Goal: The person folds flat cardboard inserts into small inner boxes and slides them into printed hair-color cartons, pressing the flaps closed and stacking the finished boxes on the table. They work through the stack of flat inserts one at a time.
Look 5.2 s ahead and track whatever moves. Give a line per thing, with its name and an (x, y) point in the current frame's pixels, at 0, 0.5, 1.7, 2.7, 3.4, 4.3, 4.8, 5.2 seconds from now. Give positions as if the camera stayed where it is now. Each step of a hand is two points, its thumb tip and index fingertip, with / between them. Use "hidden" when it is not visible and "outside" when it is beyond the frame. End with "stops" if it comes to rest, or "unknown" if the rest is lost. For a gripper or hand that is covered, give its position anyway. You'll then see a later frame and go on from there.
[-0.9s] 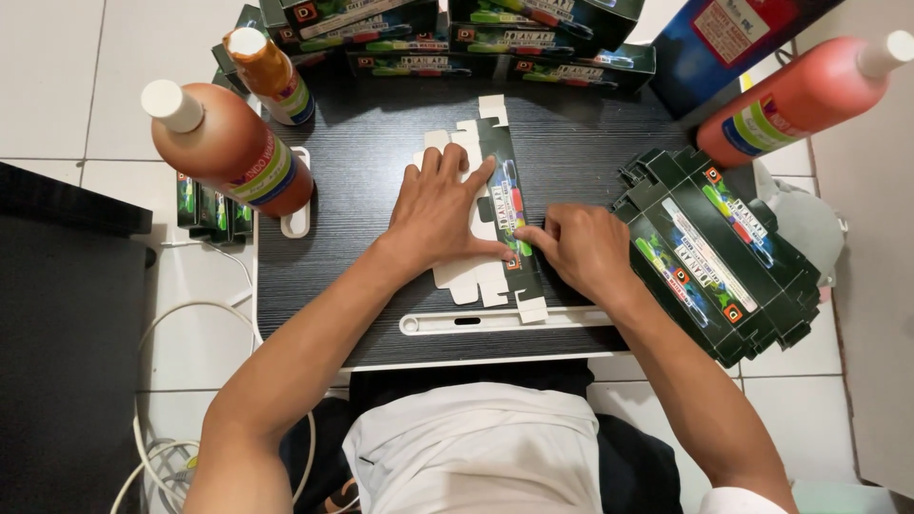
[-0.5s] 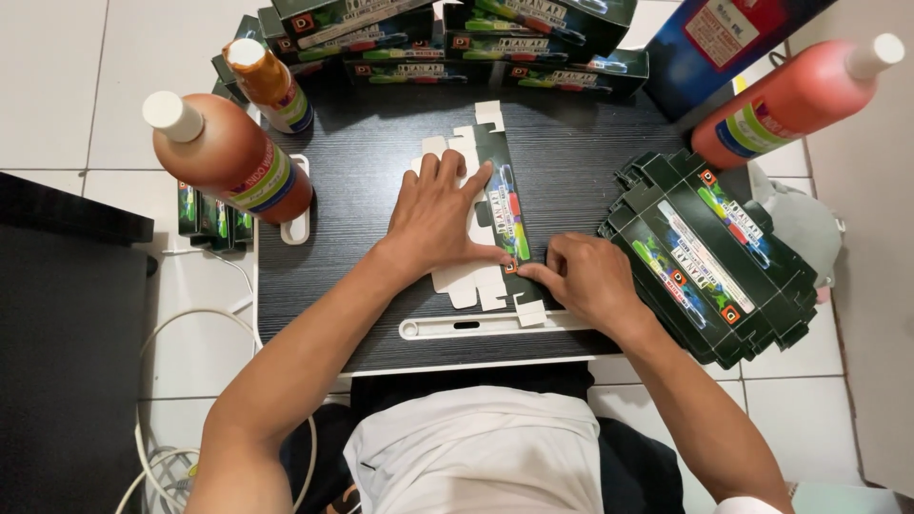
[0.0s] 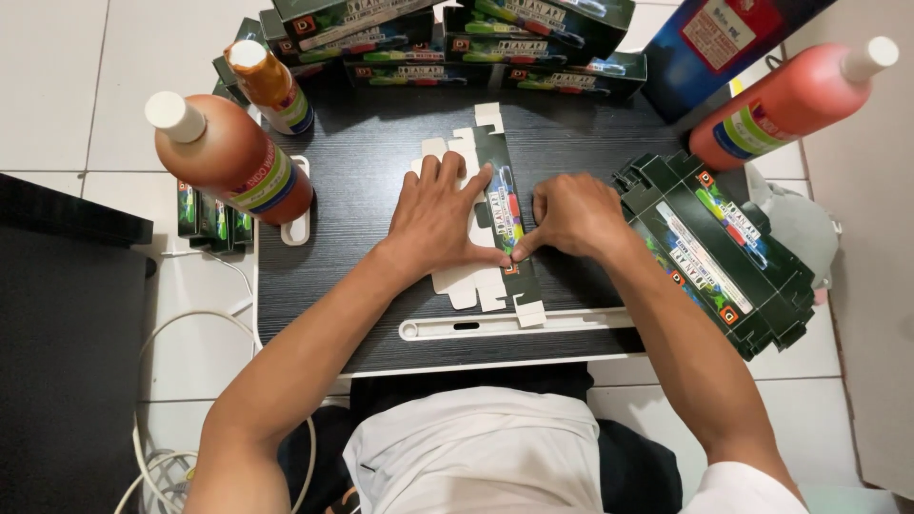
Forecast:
left hand: (510, 264)/(485, 171) (508, 262)/(485, 170) (508, 257)/(483, 166) (508, 262)/(482, 171) (508, 263)/(484, 172) (509, 261)/(483, 168) (510, 260)/(485, 169) (504, 222)/(496, 174)
right hand: (516, 261)/(546, 232) (501, 205)/(531, 174) (495, 151)/(526, 159) (508, 219)/(541, 232) (503, 188)/(536, 202) (520, 257)/(558, 269) (512, 223)/(537, 230) (503, 194)/(510, 191)

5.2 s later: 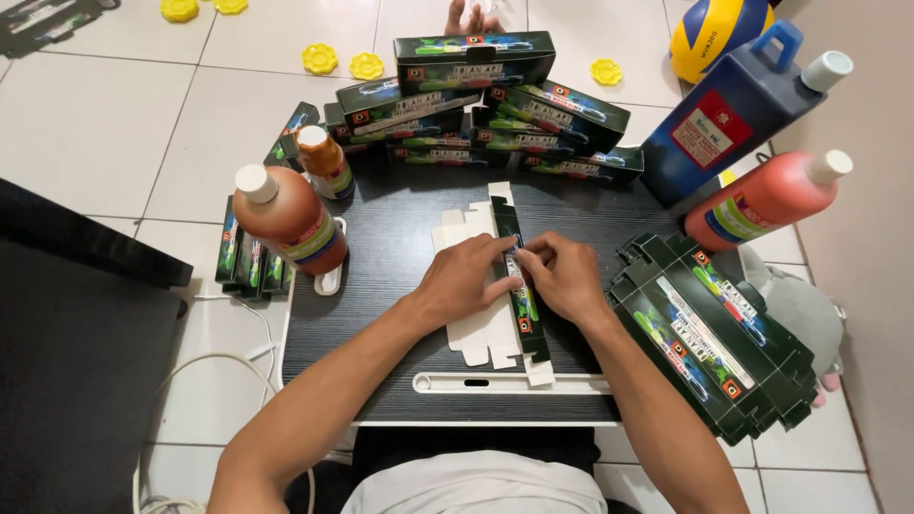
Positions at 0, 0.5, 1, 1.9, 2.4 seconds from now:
left hand: (517, 282)/(511, 241) (517, 269)/(516, 251) (507, 269)/(518, 256) (499, 243)/(491, 248) (494, 252)/(497, 238)
right hand: (517, 258)/(523, 256) (524, 265)/(520, 253) (516, 278)/(517, 260) (532, 260)/(527, 257) (530, 250)/(522, 247)

